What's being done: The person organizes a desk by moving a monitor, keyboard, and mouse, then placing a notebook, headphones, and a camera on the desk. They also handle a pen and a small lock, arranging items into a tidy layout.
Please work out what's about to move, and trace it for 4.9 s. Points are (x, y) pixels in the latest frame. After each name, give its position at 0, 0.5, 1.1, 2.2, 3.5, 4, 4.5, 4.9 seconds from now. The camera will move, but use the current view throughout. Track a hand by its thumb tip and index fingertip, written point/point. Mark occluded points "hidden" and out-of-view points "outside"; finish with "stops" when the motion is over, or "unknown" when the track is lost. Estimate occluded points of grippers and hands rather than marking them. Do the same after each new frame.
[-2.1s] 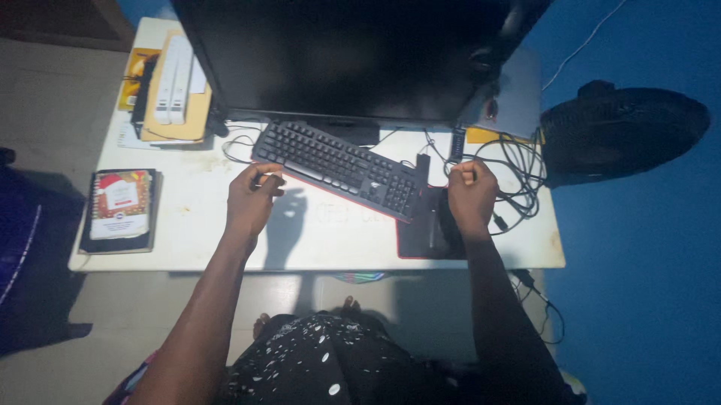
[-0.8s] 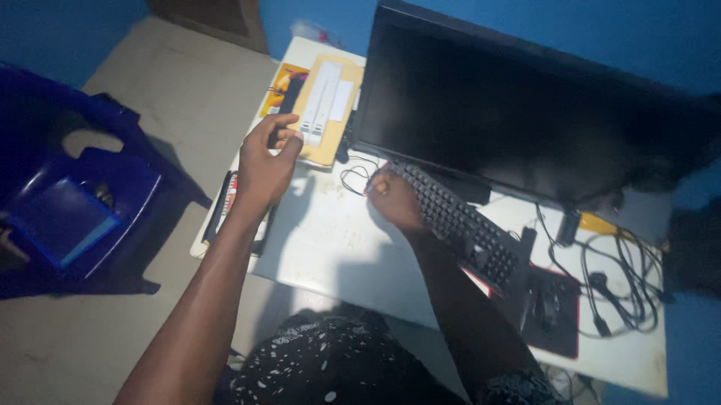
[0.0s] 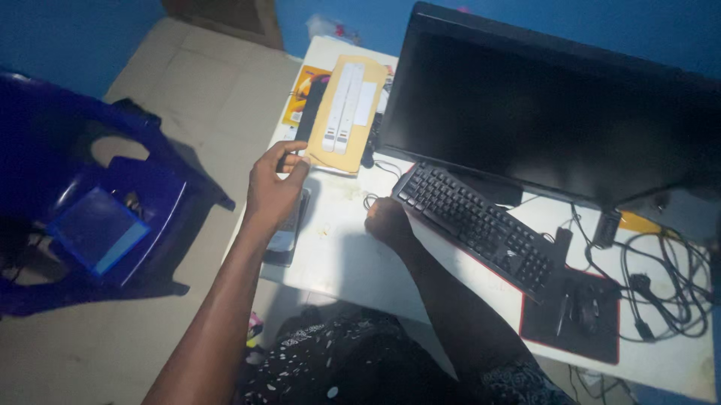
thin black audio cable: (372, 198) (344, 202) (379, 217) (598, 187) (522, 225) (513, 205) (528, 158) (533, 142)
left hand: (306, 162)/(306, 144) (290, 173)/(294, 158) (326, 206)/(330, 178) (499, 265)/(493, 258) (505, 199)/(498, 172) (509, 184)/(513, 205) (471, 136)/(458, 154) (541, 148)/(538, 166)
right hand: (368, 216)/(372, 214) (362, 189)/(361, 189) (417, 173)/(425, 192) outside (578, 208)/(571, 195) (564, 225)/(566, 199) (664, 216)/(665, 205) (569, 205)/(562, 210)

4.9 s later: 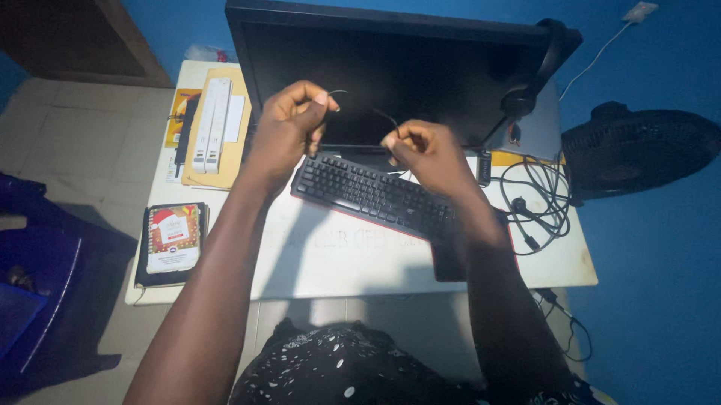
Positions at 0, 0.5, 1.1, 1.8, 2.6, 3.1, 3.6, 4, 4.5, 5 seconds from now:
thin black audio cable: (360, 104) (330, 112) (364, 92) (333, 124) (345, 141) (349, 180) (351, 163) (358, 148) (353, 159) (319, 167)
left hand: (329, 96)/(336, 112) (306, 134)/(312, 143) (357, 112)/(365, 143) (321, 99)/(339, 103) (307, 62)/(306, 73) (359, 115)/(368, 145) (344, 118)/(356, 134) (344, 116)/(364, 129) (350, 161)/(348, 182) (293, 107)/(293, 143)
right hand: (388, 143)/(389, 150) (378, 98)/(384, 93) (401, 34)/(397, 42) (344, 147)/(349, 148) (360, 167)/(361, 168) (366, 139)/(369, 143) (365, 146)/(354, 156) (351, 165)/(344, 168) (357, 133)/(350, 137) (315, 163)/(322, 168)

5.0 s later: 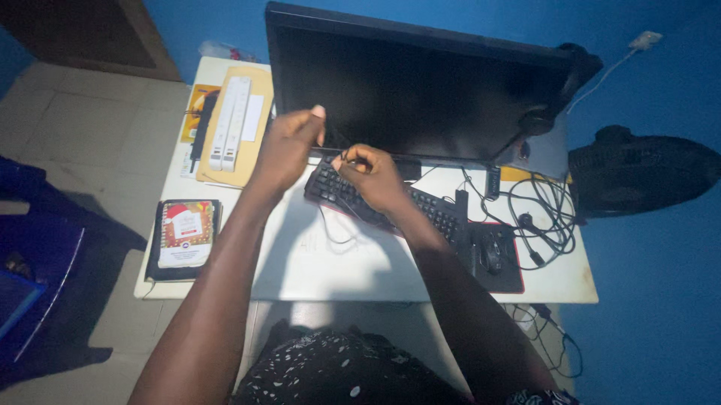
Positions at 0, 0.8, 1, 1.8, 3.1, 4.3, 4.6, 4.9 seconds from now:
thin black audio cable: (336, 169) (214, 183) (205, 214) (228, 212) stops
left hand: (322, 108)/(317, 144) (173, 185)/(173, 181) (163, 206)/(160, 203) (182, 206)/(150, 171) (358, 211)/(338, 176) (332, 190)/(318, 186) (322, 194)/(293, 184) (310, 211)/(287, 206)
right hand: (335, 165)/(341, 170) (252, 201)/(250, 199) (239, 204)/(242, 184) (308, 191)/(312, 181) (507, 201)/(504, 193) (449, 229)/(461, 218) (443, 224)/(457, 212) (432, 225)/(440, 211)

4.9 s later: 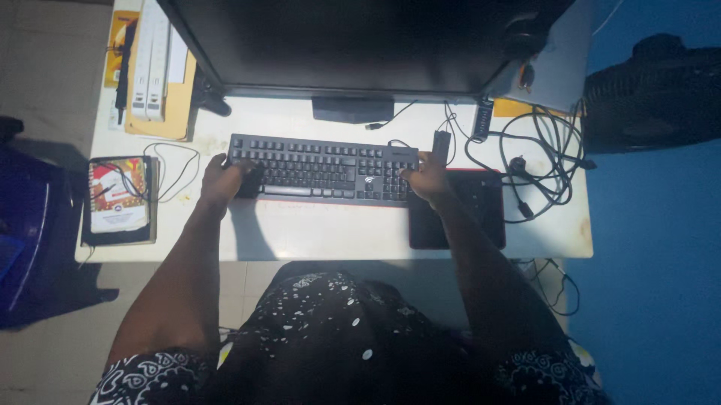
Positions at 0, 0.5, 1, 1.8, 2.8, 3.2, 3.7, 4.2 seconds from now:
black keyboard with red trim: (323, 171) (312, 175) (307, 170) (324, 176) (491, 185) (553, 202) (610, 154) (632, 107)
left hand: (248, 164)/(229, 157) (238, 174)/(224, 172) (238, 177)/(220, 177) (233, 180)/(235, 183) (376, 142)/(379, 140) (481, 149)/(471, 132) (554, 178)/(563, 126) (565, 167)/(567, 118)
right hand: (401, 172)/(413, 155) (391, 174)/(407, 160) (391, 173)/(402, 161) (412, 164)/(411, 172) (609, 217)/(583, 214) (663, 281)/(637, 265) (649, 258)/(646, 241) (638, 173)/(642, 162)

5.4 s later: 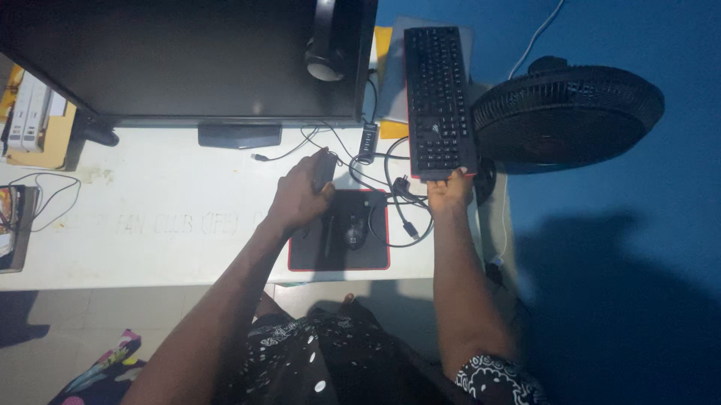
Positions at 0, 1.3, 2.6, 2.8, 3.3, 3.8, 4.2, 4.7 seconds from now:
black keyboard with red trim: (438, 101) (383, 99) stops
slim black drawstring pouch: (326, 169) (326, 169) (326, 169) (326, 169) (316, 180) (285, 173) (141, 171) (64, 178)
left hand: (331, 186)/(323, 146) (311, 186)/(299, 151) (182, 230)/(155, 180) (167, 232)/(140, 181) (110, 242)/(68, 200) (104, 239)/(87, 208) (43, 209)/(46, 194) outside
right hand: (458, 163)/(454, 158) (398, 154)/(394, 154) (329, 212)/(331, 210) (315, 210)/(318, 210) (283, 216)/(300, 212) (253, 209)/(261, 206) (58, 234)/(65, 228) outside

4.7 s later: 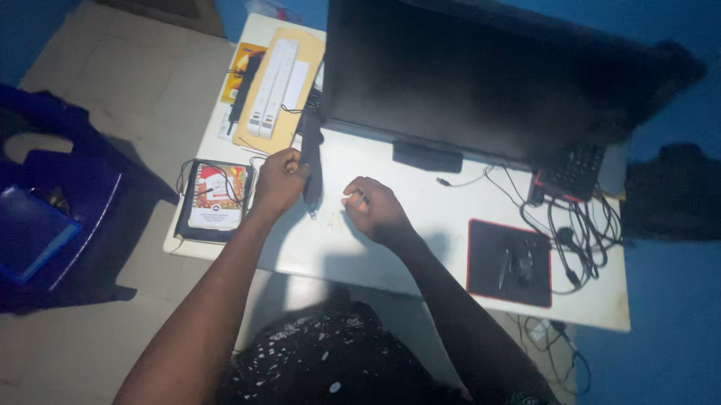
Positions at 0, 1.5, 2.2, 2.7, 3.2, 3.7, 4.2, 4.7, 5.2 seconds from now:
slim black drawstring pouch: (311, 158) (294, 88) (307, 90) stops
black headphones: (648, 90) (648, 90) (648, 90) (675, 104) (637, 98) (719, 65) outside (657, 141) (514, 152)
left hand: (308, 168)/(297, 171) (307, 100)/(300, 59) (510, 129)/(527, 76) (650, 109)/(707, 36) (672, 127)/(717, 57) (660, 143)/(678, 86) (701, 144)/(702, 107) (686, 154)/(666, 102) (506, 155)/(502, 133)
right hand: (345, 202)/(349, 194) (409, 199)/(406, 199) (648, 134)/(651, 134) (718, 107)/outside (678, 87)/(676, 106) outside outside outside (619, 133)/(598, 118)

